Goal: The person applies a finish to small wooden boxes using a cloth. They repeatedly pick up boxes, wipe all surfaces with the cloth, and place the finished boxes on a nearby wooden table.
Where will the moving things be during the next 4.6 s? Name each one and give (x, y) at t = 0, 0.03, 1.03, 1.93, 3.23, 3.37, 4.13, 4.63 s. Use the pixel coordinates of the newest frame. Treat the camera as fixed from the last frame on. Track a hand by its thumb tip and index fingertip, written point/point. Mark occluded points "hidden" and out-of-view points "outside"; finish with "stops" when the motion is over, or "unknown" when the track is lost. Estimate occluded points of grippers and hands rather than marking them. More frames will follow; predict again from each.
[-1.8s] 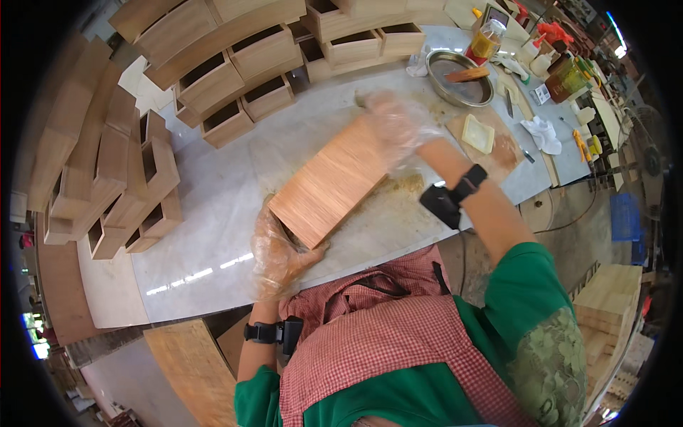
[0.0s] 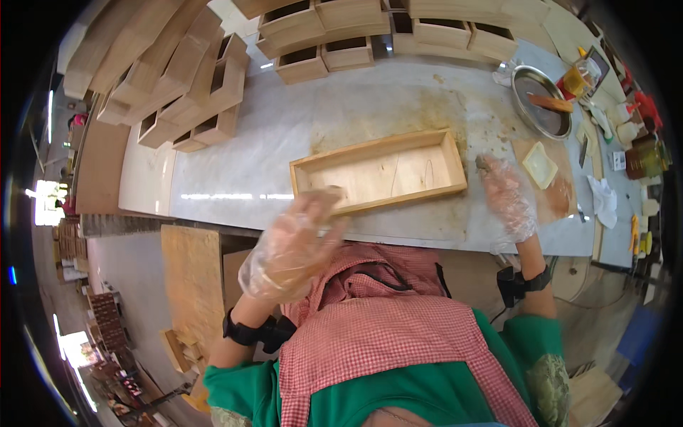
oiled wooden box: (379, 171) (379, 171) (368, 178) (216, 269) (191, 384) (191, 384) (187, 358) (187, 358)
green finishing cloth: (482, 163) (484, 160) (406, 130) (393, 124) hidden hidden hidden hidden
left hand: (327, 220)/(321, 193) (345, 224)/(341, 194) (365, 218)/(380, 200) (235, 288)/(230, 289) (199, 385)/(203, 388) (198, 385)/(200, 387) (198, 364)/(196, 364) (198, 364)/(196, 364)
right hand: (482, 178)/(478, 156) (485, 175)/(482, 153) (425, 138)/(416, 125) (413, 127)/(396, 118) (235, 207)/(231, 199) (235, 208)/(233, 199) (238, 205)/(235, 195) (233, 208)/(233, 201)

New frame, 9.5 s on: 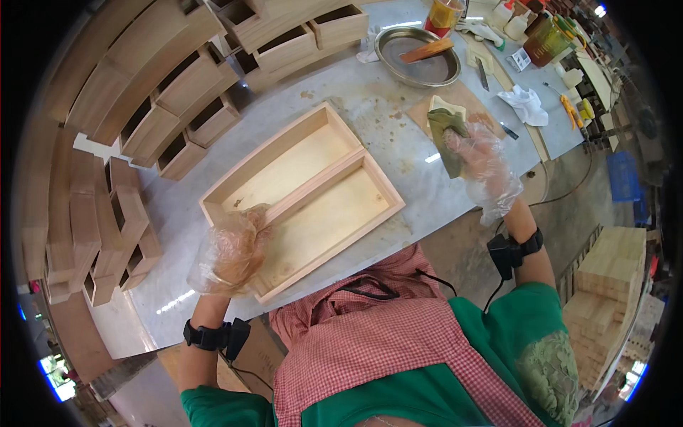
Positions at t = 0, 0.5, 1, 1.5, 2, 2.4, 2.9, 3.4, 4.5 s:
green finishing cloth: (446, 136) (444, 65) (421, 68) (441, 63) (455, 69) (374, 156) (248, 232) (243, 227) (321, 174)
long pale wooden box: (322, 227) (324, 227) (316, 230) (316, 230) (318, 224) (320, 225) (320, 225) (325, 221) (331, 215)
long pale wooden box: (282, 171) (286, 164) (287, 176) (287, 176) (288, 169) (288, 168) (286, 161) (291, 158) (296, 152)
left hand: (266, 231)/(261, 211) (260, 231)/(253, 199) (212, 262)/(199, 245) (217, 257)/(215, 242) (231, 257)/(223, 234) (238, 254)/(223, 229) (237, 253)/(224, 228) (250, 258)/(227, 227) (256, 255)/(232, 227)
right hand: (447, 140)/(441, 130) (451, 77)/(450, 65) (442, 73)/(440, 69) (450, 85)/(443, 66) (448, 86)/(443, 75) (396, 161)/(373, 143) (267, 232)/(269, 229) (253, 235)/(259, 228) (328, 179)/(322, 167)

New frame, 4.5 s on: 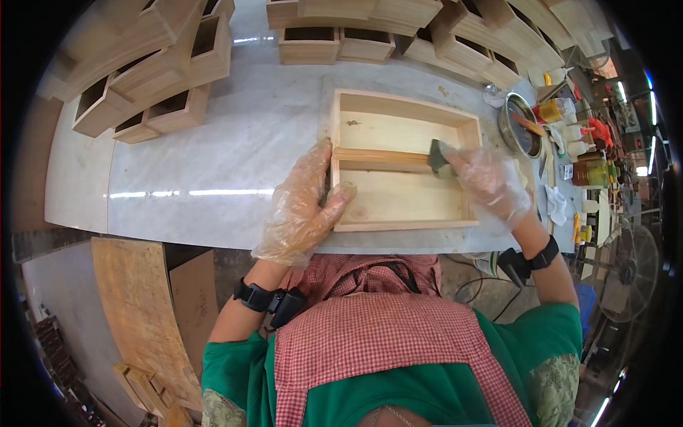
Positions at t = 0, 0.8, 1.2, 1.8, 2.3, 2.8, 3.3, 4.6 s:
green finishing cloth: (440, 158) (452, 138) (338, 107) (332, 104) (369, 94) (466, 135) (464, 152) (471, 225)
left hand: (350, 188)/(328, 145) (388, 212)/(391, 164) (405, 208)/(391, 181) (374, 182)/(394, 164) (378, 172)/(394, 160) (363, 175)/(394, 157) (371, 169)/(386, 158) (355, 162)/(382, 150)
right hand: (446, 166)/(441, 154) (466, 155)/(450, 128) (350, 122)/(341, 119) (362, 107)/(328, 96) (392, 109)/(382, 99) (478, 149)/(469, 131) (478, 170)/(471, 144) (477, 245)/(474, 221)

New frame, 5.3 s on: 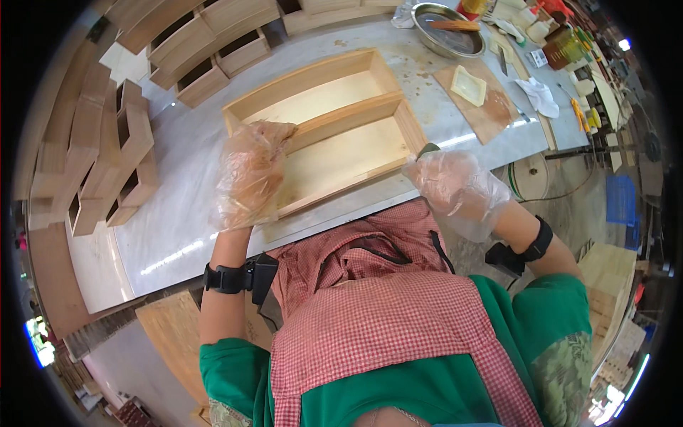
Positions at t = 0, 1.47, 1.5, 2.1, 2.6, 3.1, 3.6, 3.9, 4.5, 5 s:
green finishing cloth: (426, 154) (259, 223) (253, 200) (244, 179) (252, 219) (442, 151) (385, 110) (370, 94) (331, 117) (265, 152)
long pale wooden box: (341, 158) (327, 161) (323, 161) (327, 157) (327, 158) (339, 161) (311, 154) (321, 155) (334, 143) (338, 143)
left hand: (279, 144)/(286, 130) (292, 223)/(258, 188) (291, 221)/(258, 188) (287, 218)/(263, 192) (286, 214)/(249, 181) (292, 218)/(276, 197) (269, 198)/(252, 162) (294, 204)/(258, 166) (299, 198)/(264, 165) (300, 199)/(267, 163)
right hand: (436, 176)/(411, 165) (277, 216)/(270, 216) (271, 201)/(265, 199) (263, 190)/(245, 186) (276, 219)/(269, 220) (455, 166)/(436, 139) (394, 129)/(376, 94) (360, 124)/(353, 102) (331, 162)/(328, 150) (286, 182)/(273, 163)

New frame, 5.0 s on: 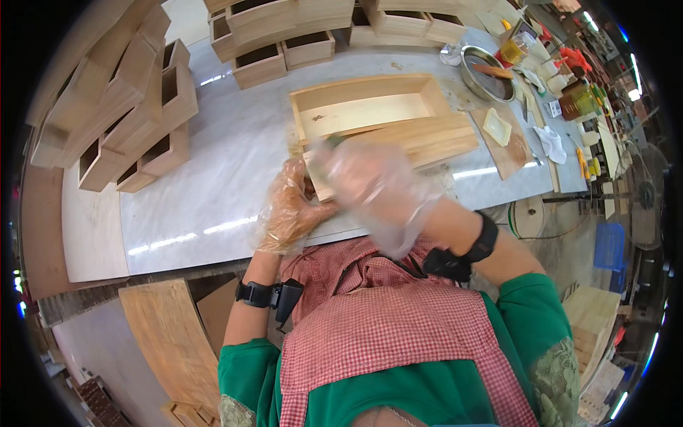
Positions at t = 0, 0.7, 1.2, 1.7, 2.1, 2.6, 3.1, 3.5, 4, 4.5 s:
green finishing cloth: (329, 147) (338, 154) (374, 164) (426, 145) (453, 123) (451, 121) (448, 142) (446, 101) hidden hidden
long pale wooden box: (392, 156) (390, 154) (392, 156) (385, 156) (379, 157) (378, 158) (373, 156) (344, 148) (387, 105) (389, 95)
left hand: (344, 201)/(319, 160) (347, 200)/(320, 157) (347, 198)/(320, 159) (345, 201)/(315, 161) (338, 202)/(308, 164) (337, 202)/(307, 164) (334, 203)/(300, 161) (271, 186)/(244, 123) (374, 99)/(336, 57) (385, 124)/(362, 70)
right hand: (344, 180)/(334, 160) (352, 178)/(321, 156) (384, 175)/(373, 163) (429, 164)/(428, 146) (448, 134)/(450, 122) (455, 138)/(452, 121) (452, 161)/(445, 137) (462, 126)/(463, 128) (471, 82)/(477, 72) (494, 116)/(494, 107)

